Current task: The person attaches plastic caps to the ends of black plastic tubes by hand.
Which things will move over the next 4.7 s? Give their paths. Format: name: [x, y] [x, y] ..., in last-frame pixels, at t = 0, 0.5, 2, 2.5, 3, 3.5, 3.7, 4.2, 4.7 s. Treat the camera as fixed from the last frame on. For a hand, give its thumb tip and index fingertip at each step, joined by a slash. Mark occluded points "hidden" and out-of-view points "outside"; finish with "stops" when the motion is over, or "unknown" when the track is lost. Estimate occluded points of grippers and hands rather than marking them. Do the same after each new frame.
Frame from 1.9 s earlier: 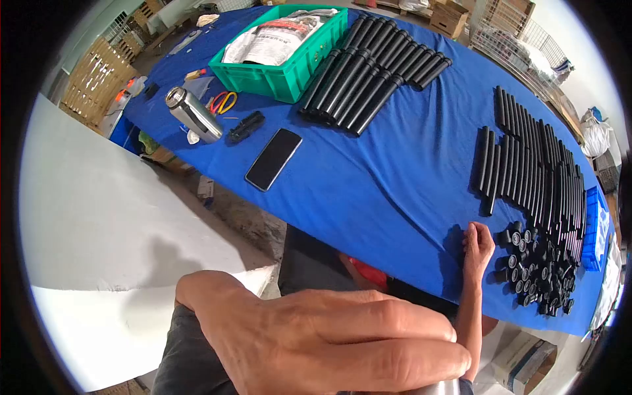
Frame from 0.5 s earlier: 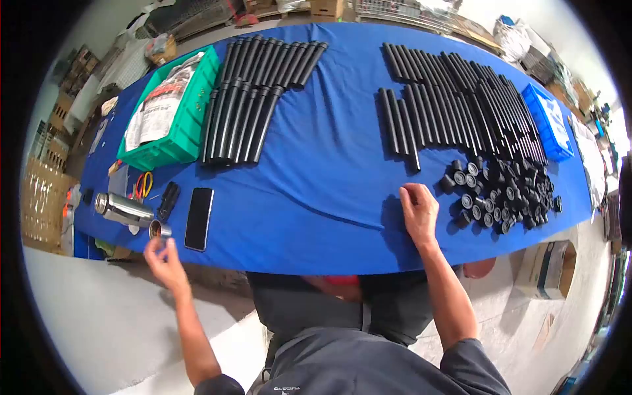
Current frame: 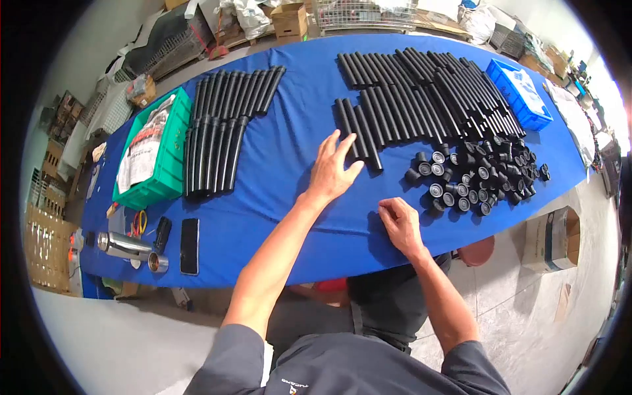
black plastic tube: [346, 125] [338, 124] [314, 174] [317, 169] [290, 180] [293, 181] [295, 181] [301, 245] [306, 269]
black plastic tube: [355, 127] [348, 125] [324, 171] [327, 165] [324, 172] stops
black plastic tube: [368, 138] [361, 141] [335, 178] [336, 161] stops
black plastic tube: [373, 118] [364, 118] [345, 168] [346, 159] stops
black plastic cap: [412, 177] [412, 177] [412, 177] [405, 179] [398, 182] [390, 185] stops
left hand: [360, 164]/[351, 133] [382, 143]/[366, 119] [348, 232]/[355, 195] [358, 207]/[359, 180] [305, 208]/[295, 190] [305, 209]/[298, 197] [310, 202]/[304, 194] [313, 258]/[302, 231] [305, 283]/[297, 272]
right hand: [380, 209]/[382, 206] [382, 206]/[382, 205] [382, 207]/[383, 206] [402, 187]/[407, 165] [408, 180]/[405, 169] [380, 196]/[381, 161] [339, 233]/[338, 221] [330, 259]/[326, 238] [336, 272]/[329, 248]

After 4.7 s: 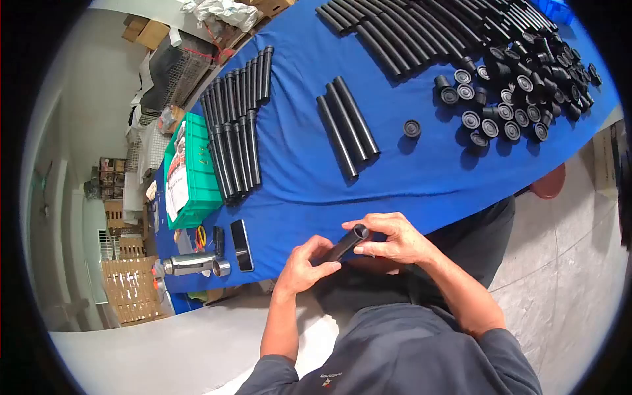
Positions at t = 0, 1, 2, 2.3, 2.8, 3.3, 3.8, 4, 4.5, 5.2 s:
black plastic tube: [342, 247] [314, 240] [350, 262] [344, 270] [325, 205] [305, 215] [296, 219] [304, 212] stops
black plastic cap: [412, 128] [412, 128] [412, 128] [412, 128] [412, 128] [412, 128] [385, 163] [365, 195] [369, 200] [367, 204]
left hand: [338, 264]/[331, 252] [304, 256]/[311, 226] [347, 282]/[350, 264] [343, 282]/[350, 269] [316, 223]/[310, 207] [326, 218]/[329, 200] [317, 218]/[316, 203] [320, 212]/[319, 199] [327, 212]/[323, 200] [330, 210]/[328, 196]
right hand: [356, 252]/[346, 226] [366, 232]/[368, 221] [364, 262]/[352, 249] [365, 264]/[358, 250] [364, 218]/[365, 205] [385, 191]/[390, 166] [386, 178]/[383, 157] [356, 210]/[350, 188] [359, 213]/[356, 195] [359, 216]/[352, 196]

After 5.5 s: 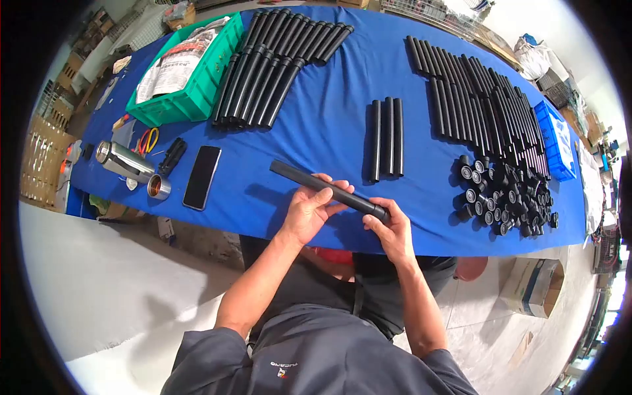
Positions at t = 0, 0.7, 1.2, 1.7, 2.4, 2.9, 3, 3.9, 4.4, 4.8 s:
black plastic tube: [327, 189] [324, 190] [325, 191] [324, 192] [328, 195] [331, 195] [330, 195] [331, 190] [330, 195] [337, 198]
black plastic cap: [381, 213] [380, 214] [381, 218] [378, 219] [376, 229] [379, 230] [378, 233] [380, 225] [378, 232] [389, 229]
left hand: [328, 189]/[329, 177] [328, 190]/[327, 179] [330, 193]/[329, 183] [332, 195]/[329, 183] [331, 195]/[332, 186] [334, 194]/[334, 187] [333, 194]/[333, 186] [337, 195]/[337, 186] stops
right hand: [365, 217]/[369, 203] [363, 214]/[373, 196] [365, 220]/[366, 206] [364, 220]/[370, 203] [362, 233]/[365, 222] [364, 235]/[369, 217] [363, 232]/[368, 215] [365, 225]/[371, 210] [363, 232]/[364, 224] [371, 232]/[377, 218]

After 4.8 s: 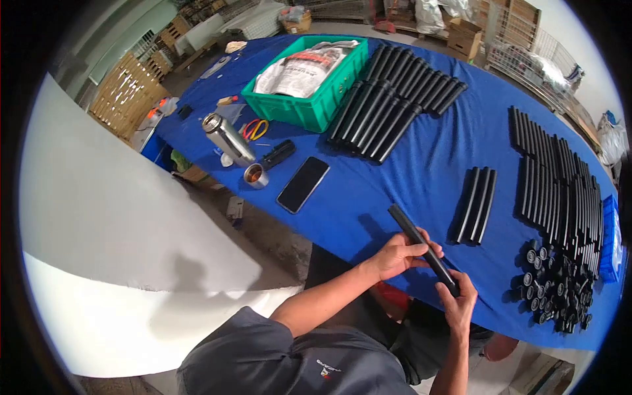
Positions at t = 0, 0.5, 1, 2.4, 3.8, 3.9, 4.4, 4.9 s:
black plastic tube: [423, 248] [425, 249] [423, 264] [482, 232] [411, 132] [409, 132] [407, 138] [407, 138]
black plastic cap: [453, 288] [452, 288] [455, 291] [509, 226] [425, 114] stops
left hand: [424, 246]/[428, 238] [426, 243]/[430, 241] [409, 269]/[420, 249] [466, 244]/[477, 218] [413, 141]/[410, 122] [410, 140]/[410, 122] [428, 181]/[425, 161] [463, 245]/[469, 213]
right hand: [439, 287]/[448, 276] [439, 287]/[448, 276] [443, 292]/[450, 278] [505, 224]/[507, 221] [527, 208]/[518, 196] [526, 208]/[518, 197] [525, 206]/[517, 198] [506, 209]/[503, 212]

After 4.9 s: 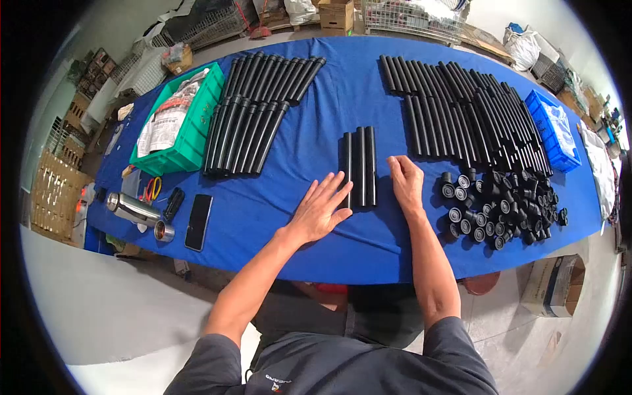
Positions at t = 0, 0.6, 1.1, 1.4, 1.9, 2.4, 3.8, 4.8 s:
black plastic tube: [348, 170] [325, 170] [322, 171] [316, 176] [295, 239] [319, 257] [313, 289] [319, 290]
black plastic cap: [447, 190] [442, 189] [436, 189] [403, 217] stops
left hand: [352, 215]/[348, 181] [341, 203]/[332, 191] [328, 200]/[324, 189] [317, 206]/[320, 197] [303, 261]/[307, 249] [312, 272]/[315, 234] [306, 300]/[312, 285] [312, 302]/[316, 293]
right hand: [391, 158]/[391, 162] [424, 184]/[438, 169] [431, 195]/[444, 182] [396, 220]/[408, 208] [391, 239]/[405, 219] [324, 274]/[330, 244] [332, 277]/[347, 233] [331, 296]/[324, 277]

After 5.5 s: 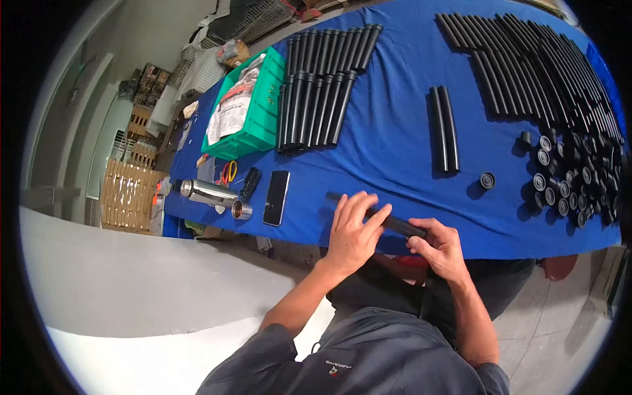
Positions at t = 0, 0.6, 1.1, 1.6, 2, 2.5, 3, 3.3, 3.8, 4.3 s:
black plastic tube: [380, 216] [387, 206] [372, 206] [372, 197] [373, 196] [378, 194] [380, 202] [379, 202] [377, 201] [378, 206]
black plastic cap: [487, 181] [487, 181] [478, 186] [436, 207] [435, 210] [439, 213] [441, 217] [440, 218] [439, 219] [436, 230]
left hand: [379, 226]/[387, 205] [394, 212]/[400, 202] [378, 212]/[385, 198] [394, 204]/[388, 189] [398, 203]/[391, 188] [398, 204]/[398, 190] [373, 201]/[374, 192] [371, 200]/[372, 191] [370, 200]/[370, 192] [374, 204]/[373, 195]
right hand: [411, 240]/[411, 225] [427, 225]/[439, 197] [469, 197]/[477, 177] [428, 218]/[431, 197] [427, 219]/[432, 200] [420, 217]/[425, 203] [424, 221]/[430, 205] [423, 221]/[430, 206] [420, 221]/[426, 208] [415, 231]/[423, 220]

